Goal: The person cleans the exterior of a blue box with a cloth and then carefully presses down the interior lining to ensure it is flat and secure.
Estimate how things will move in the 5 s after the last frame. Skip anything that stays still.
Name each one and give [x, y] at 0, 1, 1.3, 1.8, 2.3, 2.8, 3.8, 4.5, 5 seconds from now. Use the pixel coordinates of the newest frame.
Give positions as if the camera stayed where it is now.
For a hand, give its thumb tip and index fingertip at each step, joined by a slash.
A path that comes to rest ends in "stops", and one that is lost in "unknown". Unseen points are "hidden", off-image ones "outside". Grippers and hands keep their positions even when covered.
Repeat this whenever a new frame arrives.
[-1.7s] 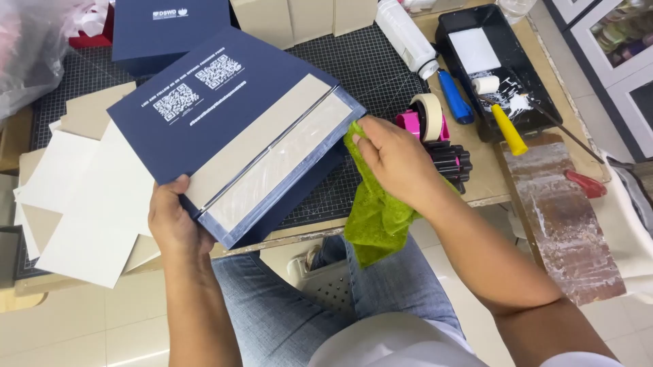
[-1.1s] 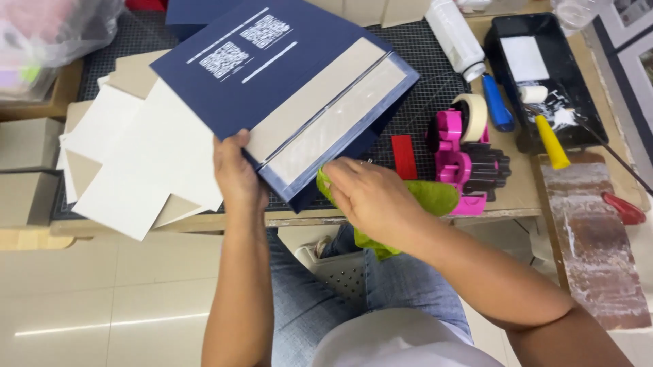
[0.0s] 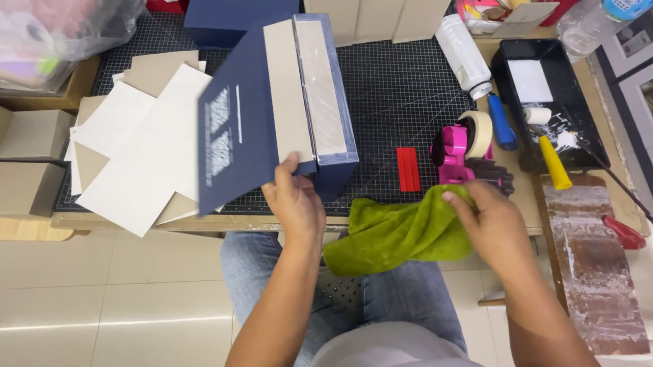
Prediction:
navy blue hinged box with QR codes: [286, 112] [275, 114] [269, 114] [251, 106] [272, 131] [307, 136] [327, 118] [301, 161] [321, 173]
green cloth: [400, 234] [355, 223] [374, 215] [431, 245] [417, 261] [420, 267] stops
left hand: [294, 157]/[282, 165] [322, 142]/[311, 135] [317, 147]/[308, 140] [255, 156]/[254, 167] [214, 155]/[218, 152] [207, 165]/[213, 148] [222, 198]/[234, 178] [274, 277]/[276, 259] [345, 274]/[346, 267]
right hand: [447, 199]/[456, 198] [352, 170]/[355, 164] [399, 159]/[399, 152] [507, 233]/[501, 230] [474, 255]/[485, 254] [476, 235]/[478, 239] [482, 115]/[491, 111] [338, 58]/[325, 20] [343, 88]/[302, 50]

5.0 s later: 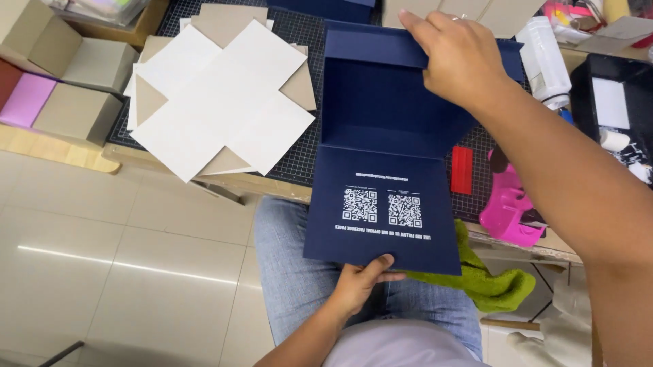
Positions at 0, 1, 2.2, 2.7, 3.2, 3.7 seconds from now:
navy blue hinged box with QR codes: [390, 148] [366, 142] [392, 151] [388, 152] [390, 153] [401, 154]
left hand: [390, 257]/[391, 249] [370, 220]/[372, 189] [353, 163]/[357, 165] [358, 159]/[364, 156] [366, 167]/[374, 152] [374, 164]/[374, 156]
right hand: [435, 63]/[406, 12] [429, 97]/[393, 42] [420, 153]/[415, 142] [394, 168]/[397, 150] stops

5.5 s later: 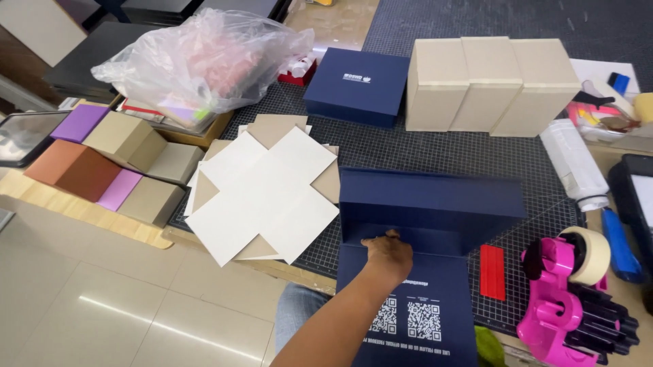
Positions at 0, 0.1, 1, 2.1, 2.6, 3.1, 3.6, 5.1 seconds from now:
navy blue hinged box with QR codes: [418, 255] [417, 255] [426, 247] [425, 232] [428, 229] [426, 229] [426, 227] [421, 232]
green cloth: [489, 347] [489, 347] [417, 338] [411, 311] [418, 306] [419, 302] [421, 304] [427, 300]
left hand: [392, 264]/[390, 237] [392, 263]/[390, 235] [398, 255]/[394, 234] [436, 247]/[403, 244] [406, 257]/[402, 244] [406, 256]/[404, 246] [404, 250]/[403, 249] [402, 269]/[403, 254]

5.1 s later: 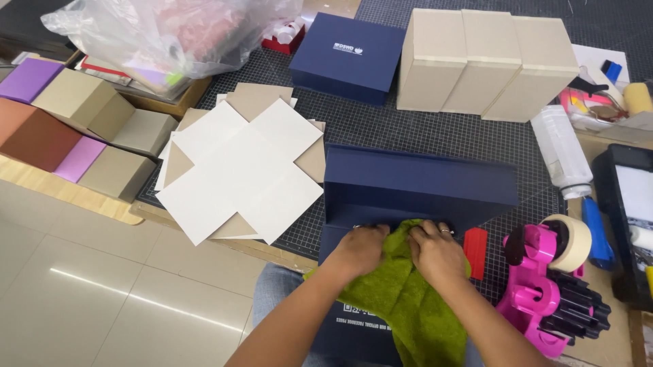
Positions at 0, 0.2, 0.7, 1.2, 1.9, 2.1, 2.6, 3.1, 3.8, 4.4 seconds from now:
green cloth: [406, 291] [410, 296] [405, 286] [405, 292] [399, 284] [398, 284] [400, 282] [399, 281] [401, 284] [385, 290]
left hand: [382, 255]/[383, 238] [397, 263]/[386, 244] [357, 232]/[360, 221] [380, 235]/[377, 232] [363, 244]/[367, 229] [362, 243]/[366, 223] [364, 247]/[363, 220] [373, 246]/[366, 226] [374, 248]/[365, 227] [368, 247]/[364, 227]
right hand: [412, 240]/[413, 237] [414, 241]/[415, 238] [412, 239]/[414, 238] [414, 239]/[413, 237] [413, 238]/[411, 237] [411, 238]/[411, 233] [410, 240]/[412, 234] [408, 239]/[412, 234] [410, 242]/[412, 237] [385, 251]/[378, 235]

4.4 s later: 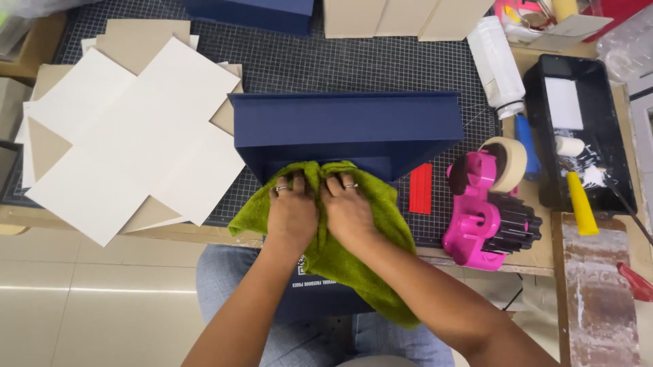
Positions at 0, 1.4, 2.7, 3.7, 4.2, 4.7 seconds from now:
green cloth: [337, 245] [347, 230] [348, 232] stops
right hand: [331, 205]/[321, 188] [367, 194]/[352, 176] stops

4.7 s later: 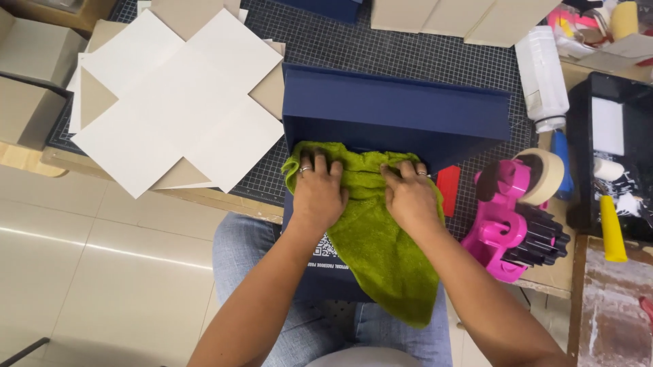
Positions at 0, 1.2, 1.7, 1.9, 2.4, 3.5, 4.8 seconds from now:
navy blue hinged box with QR codes: [380, 148] [381, 144] [377, 154] [374, 165] [367, 174] [367, 176] [372, 164]
green cloth: [372, 224] [380, 232] [383, 236] [396, 267] outside [416, 336] [416, 336]
left hand: [346, 192]/[334, 164] [360, 199]/[352, 168] [319, 190]/[317, 165] [315, 184]/[315, 161] [313, 183]/[315, 173] [314, 181]/[315, 175] [349, 185]/[352, 173]
right hand: [391, 187]/[381, 169] [383, 188]/[381, 166] [398, 203]/[377, 171] [413, 238]/[379, 217] outside/[551, 357] [385, 192]/[386, 172] [392, 187]/[383, 175]

